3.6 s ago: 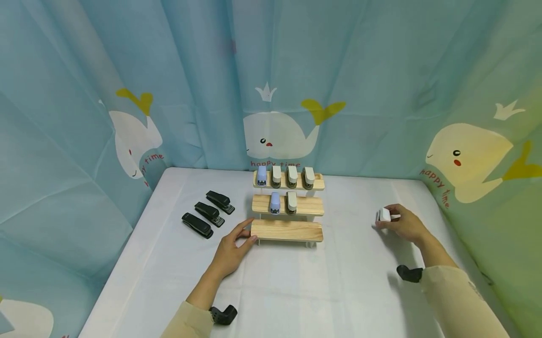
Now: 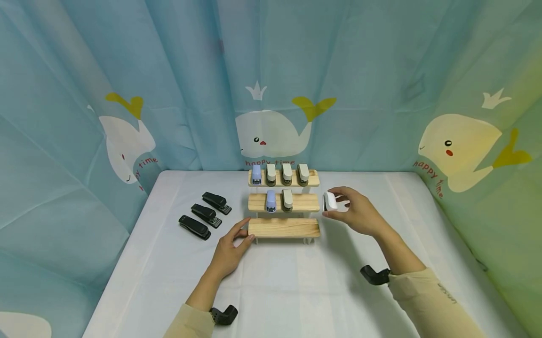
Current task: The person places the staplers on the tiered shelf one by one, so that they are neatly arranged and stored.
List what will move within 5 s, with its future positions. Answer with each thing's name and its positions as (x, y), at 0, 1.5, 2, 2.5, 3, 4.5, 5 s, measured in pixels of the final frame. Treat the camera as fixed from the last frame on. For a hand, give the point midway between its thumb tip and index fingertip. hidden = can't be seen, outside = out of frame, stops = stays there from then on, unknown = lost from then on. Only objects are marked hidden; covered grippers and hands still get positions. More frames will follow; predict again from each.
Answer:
small white stapler: (329, 201) (309, 200) (307, 199) stops
right hand: (336, 202) (315, 201) (313, 199) (312, 198) (314, 199) (329, 208) (327, 217)

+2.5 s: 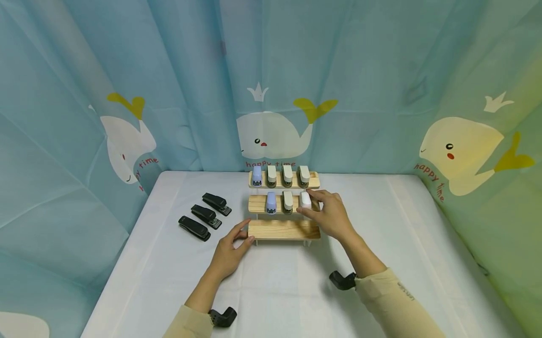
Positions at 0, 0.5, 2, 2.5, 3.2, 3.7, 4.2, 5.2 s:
left hand: (262, 229) (262, 229) (262, 228) (262, 228) (262, 229) (262, 228) (261, 228) (251, 221)
right hand: (313, 199) (314, 200) (330, 210) (327, 219) (320, 227) stops

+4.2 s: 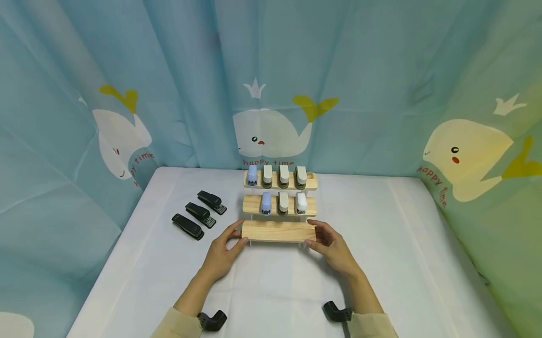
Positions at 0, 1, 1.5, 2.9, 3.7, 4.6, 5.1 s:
left hand: (256, 229) (245, 222) (233, 218) (197, 221) (198, 224) (199, 223) (203, 222)

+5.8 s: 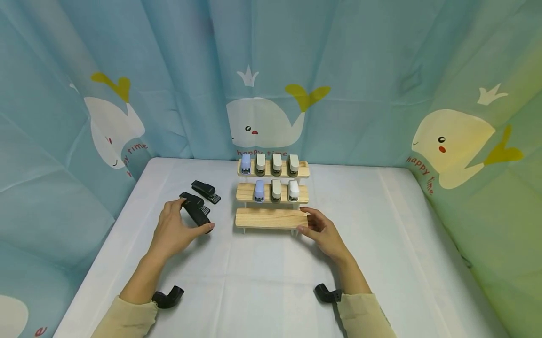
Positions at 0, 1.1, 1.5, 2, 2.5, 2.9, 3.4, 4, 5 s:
large black stapler: (197, 215) (216, 216) (221, 217) (229, 218) (235, 220) (242, 222) (249, 224) (257, 226) (271, 223)
left hand: (208, 210) (228, 212) (234, 214) (241, 216) (249, 219) (255, 221) (264, 223) (271, 225) (283, 222)

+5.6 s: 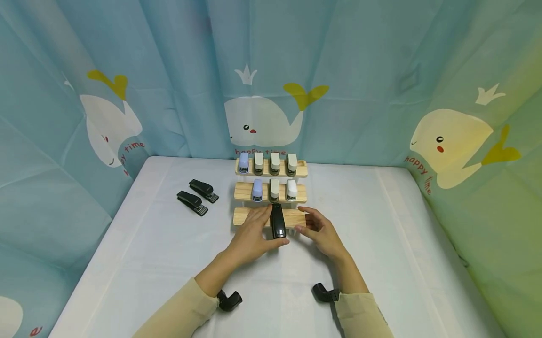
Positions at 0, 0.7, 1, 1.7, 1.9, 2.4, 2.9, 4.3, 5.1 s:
left hand: (290, 222) (297, 221) (298, 222) (299, 221) (299, 221) (294, 223) (285, 227) (244, 212) (221, 200)

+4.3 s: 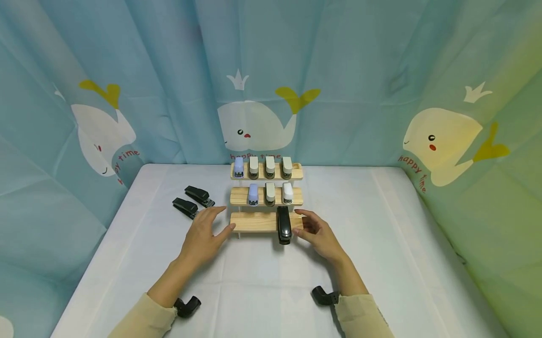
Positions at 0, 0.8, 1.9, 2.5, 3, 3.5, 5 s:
large black stapler: (186, 207) (186, 207) (186, 207) (187, 208) (186, 208) (186, 208) (200, 213)
left hand: (240, 216) (217, 205) (193, 202) (196, 205) (195, 205) (194, 204) (210, 208)

